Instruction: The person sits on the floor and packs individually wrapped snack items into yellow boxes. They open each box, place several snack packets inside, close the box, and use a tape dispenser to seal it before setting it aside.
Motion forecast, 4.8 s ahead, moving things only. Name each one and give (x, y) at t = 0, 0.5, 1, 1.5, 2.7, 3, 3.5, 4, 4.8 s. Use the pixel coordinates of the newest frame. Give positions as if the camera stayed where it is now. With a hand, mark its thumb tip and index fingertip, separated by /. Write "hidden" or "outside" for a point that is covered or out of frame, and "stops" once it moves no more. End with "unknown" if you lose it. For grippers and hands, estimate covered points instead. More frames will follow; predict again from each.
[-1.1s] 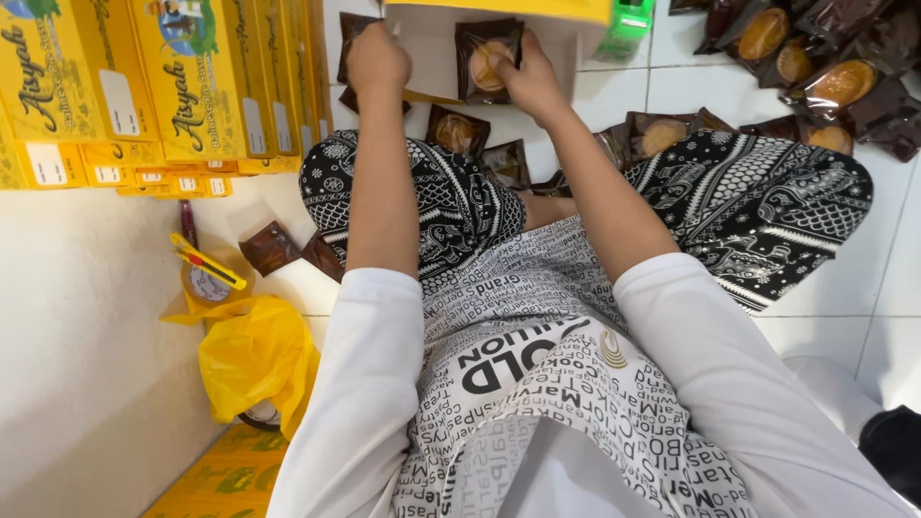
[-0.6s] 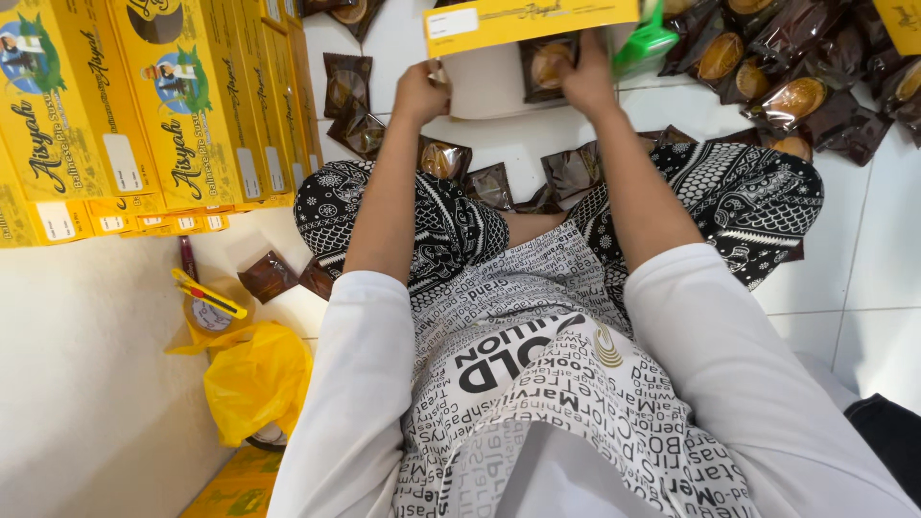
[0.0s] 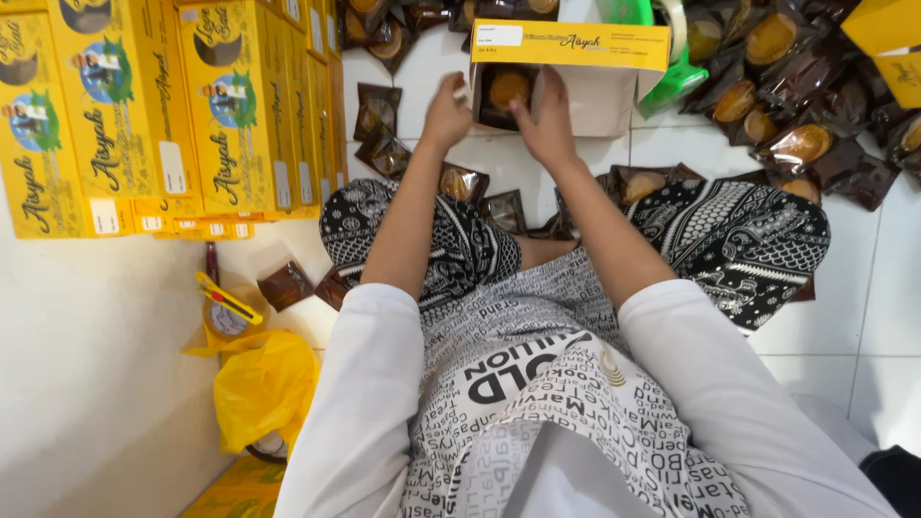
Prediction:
brown wrapped pie packet: (505, 94) (497, 68) stops
brown wrapped pie packet: (459, 184) (517, 143) (545, 113) (575, 80) (574, 73) (586, 103) (558, 121) (562, 114) (541, 128)
brown wrapped pie packet: hidden hidden hidden outside (518, 123) (518, 120) (507, 193) stops
brown wrapped pie packet: hidden hidden hidden outside (438, 133) stops
left hand: (470, 118)/(465, 87) (521, 131)/(505, 138) (432, 44)/(446, 17) (425, 25)/outside (532, 157)/(533, 131) (518, 147)/(496, 113) (532, 117)/(541, 109) (495, 160)/(485, 134) (508, 166)/(496, 146)
right hand: (514, 104)/(544, 66) (543, 95)/(542, 83) unknown

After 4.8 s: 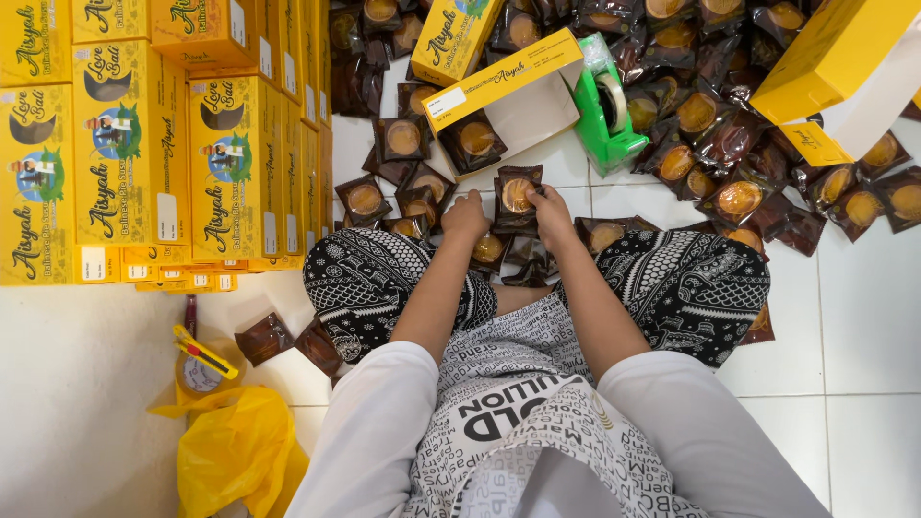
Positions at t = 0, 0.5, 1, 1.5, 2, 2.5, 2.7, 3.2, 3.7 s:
brown wrapped pie packet: (518, 194) (520, 193) (520, 194) (520, 191) (516, 188) (521, 189) (521, 187) (535, 177) (551, 147)
brown wrapped pie packet: (488, 250) (488, 250) (488, 250) (488, 250) (488, 250) (488, 250) (488, 250) (495, 246) (542, 166)
left hand: (491, 228)/(479, 211) (492, 229)/(486, 211) (494, 229)/(489, 212) (494, 228)/(490, 212) (495, 229)/(490, 212) (497, 228)/(490, 212) (497, 228)/(489, 212) (498, 226)/(498, 214) (519, 146)/(523, 131)
right hand: (530, 193)/(531, 189) (529, 191)/(530, 187) (531, 190)/(532, 184) (531, 192)/(532, 187) (534, 191)/(536, 186) (539, 191)/(540, 186) (538, 191)/(540, 186) (552, 181)/(556, 174) (552, 154)/(559, 128)

